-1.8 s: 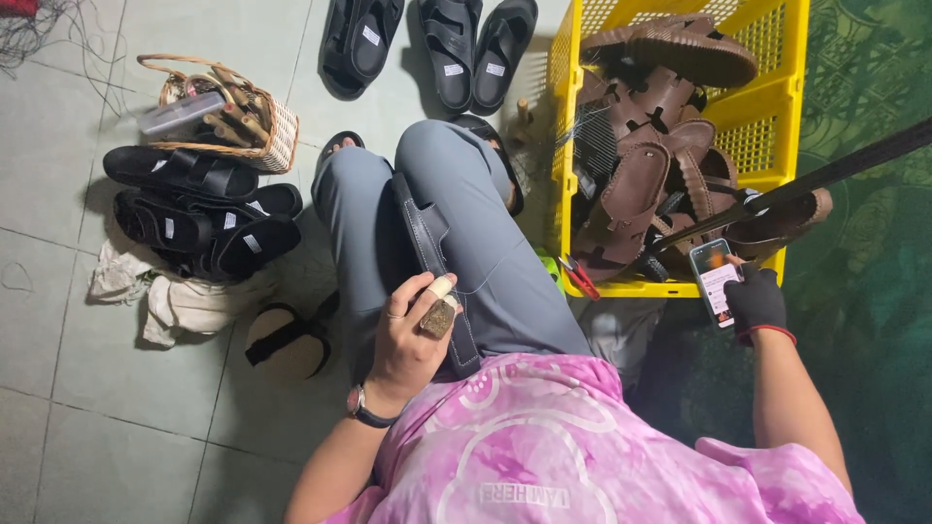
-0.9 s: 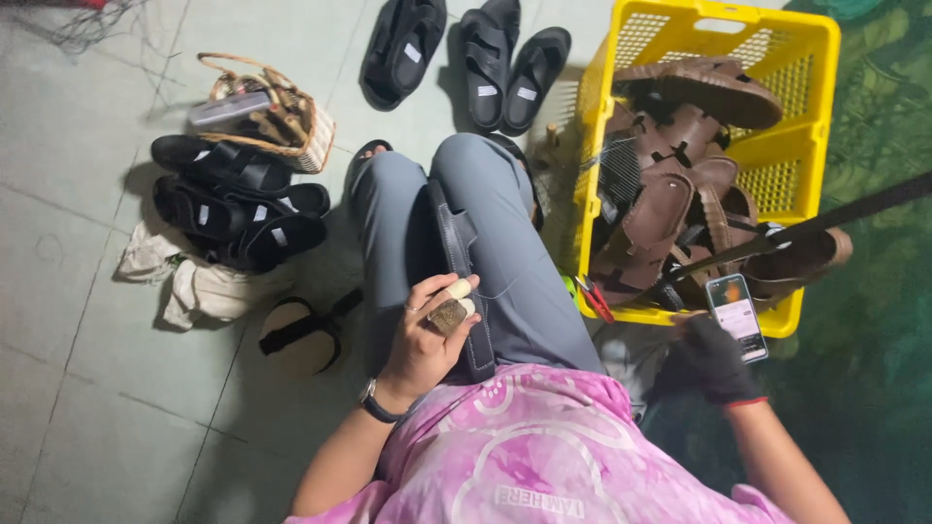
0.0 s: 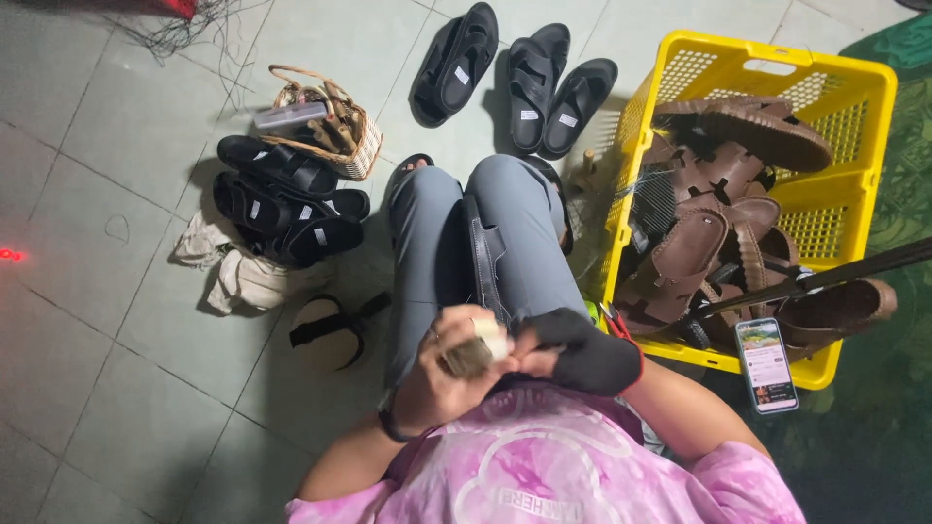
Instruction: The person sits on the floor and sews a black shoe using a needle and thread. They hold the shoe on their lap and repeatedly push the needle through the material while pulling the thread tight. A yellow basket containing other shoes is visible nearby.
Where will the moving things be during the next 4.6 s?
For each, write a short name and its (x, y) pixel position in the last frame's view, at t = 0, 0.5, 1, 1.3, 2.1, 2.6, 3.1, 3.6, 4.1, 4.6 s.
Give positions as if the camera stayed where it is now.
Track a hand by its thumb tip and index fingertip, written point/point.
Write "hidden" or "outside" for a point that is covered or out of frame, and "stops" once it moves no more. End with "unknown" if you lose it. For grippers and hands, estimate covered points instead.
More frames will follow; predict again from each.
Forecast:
black sandal with stitched sole edge: (486, 277) (487, 297) (494, 301) (495, 302) (494, 307) (492, 309) (503, 306) (505, 309) (500, 313) (497, 311)
sewing awl needle: hidden hidden (517, 312) (508, 306) (502, 300) (506, 303) (513, 311) (519, 313) stops
left hand: (518, 351)/(504, 330) (489, 326)/(457, 329) (439, 293)/(456, 294) (491, 325)/(448, 299) (512, 330)/(476, 257) (507, 336)/(479, 260) (517, 337)/(481, 262) (492, 311)/(490, 293) (523, 316)/(504, 309) (516, 332)/(495, 335)
right hand: (531, 351)/(524, 351) (531, 330)/(508, 278) (523, 324)/(518, 320) (511, 321)/(510, 318) (533, 318)/(506, 296) (552, 327)/(515, 300) (543, 322)/(520, 297) (537, 321)/(519, 294) (592, 332)/(563, 301) (565, 333)/(560, 314)

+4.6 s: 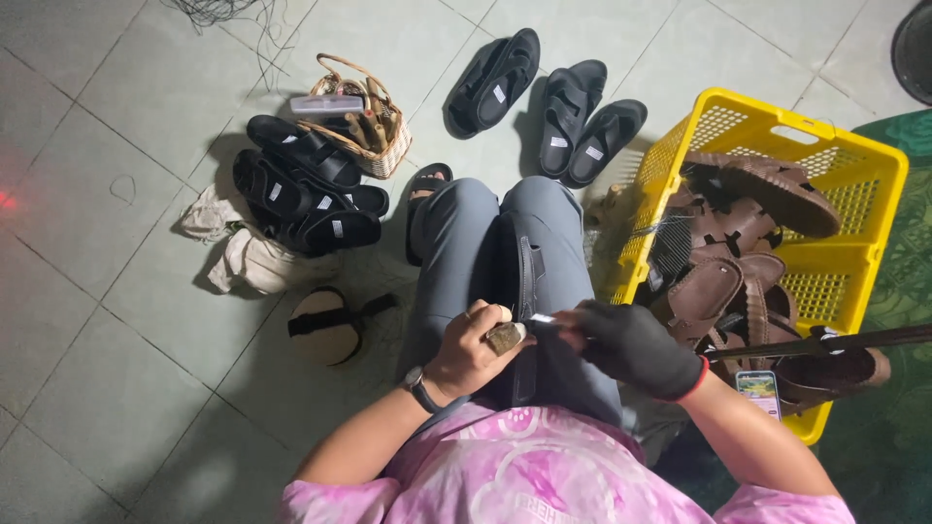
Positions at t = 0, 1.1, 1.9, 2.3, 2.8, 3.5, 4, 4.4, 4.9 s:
sewing awl needle: (540, 319) (541, 314) (533, 303) (530, 302) (528, 309) (551, 301) (535, 302) (528, 310) (527, 296)
left hand: (538, 331)/(518, 331) (519, 323)/(503, 303) (526, 333)/(511, 266) (527, 338)/(515, 263) (530, 346)/(519, 274) (506, 305)/(520, 308) (525, 309)/(514, 284) (523, 304)/(509, 296) (521, 326)/(501, 326)
right hand: (582, 339)/(579, 321) (551, 324)/(545, 316) (559, 321)/(537, 290) (562, 327)/(553, 314) (566, 332)/(537, 300) (555, 318)/(554, 292) (567, 331)/(546, 301) (570, 339)/(555, 315) (633, 257)/(631, 257)

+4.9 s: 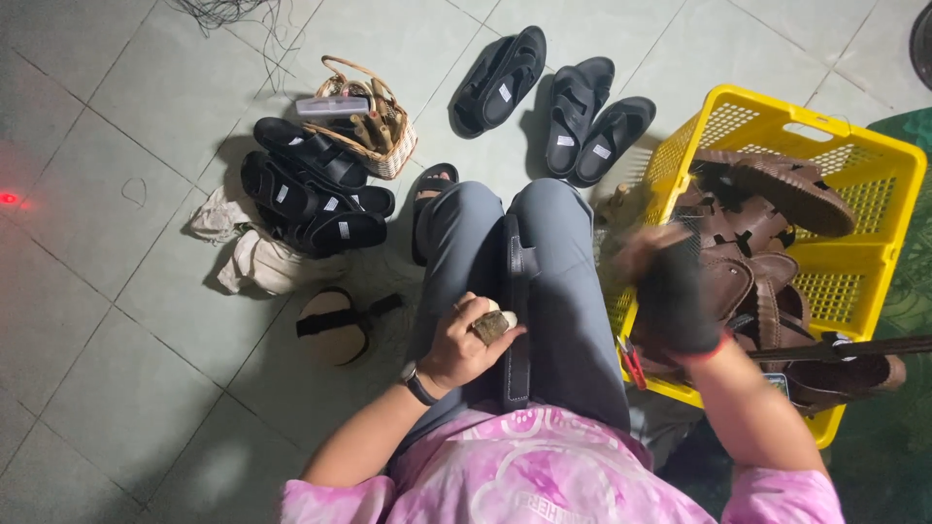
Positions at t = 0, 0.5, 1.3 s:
left hand: (525, 328)/(505, 327) (502, 297)/(502, 315) (515, 308)/(472, 276)
right hand: (638, 257)/(636, 257) (540, 316)/(542, 266) (530, 303)/(531, 301)

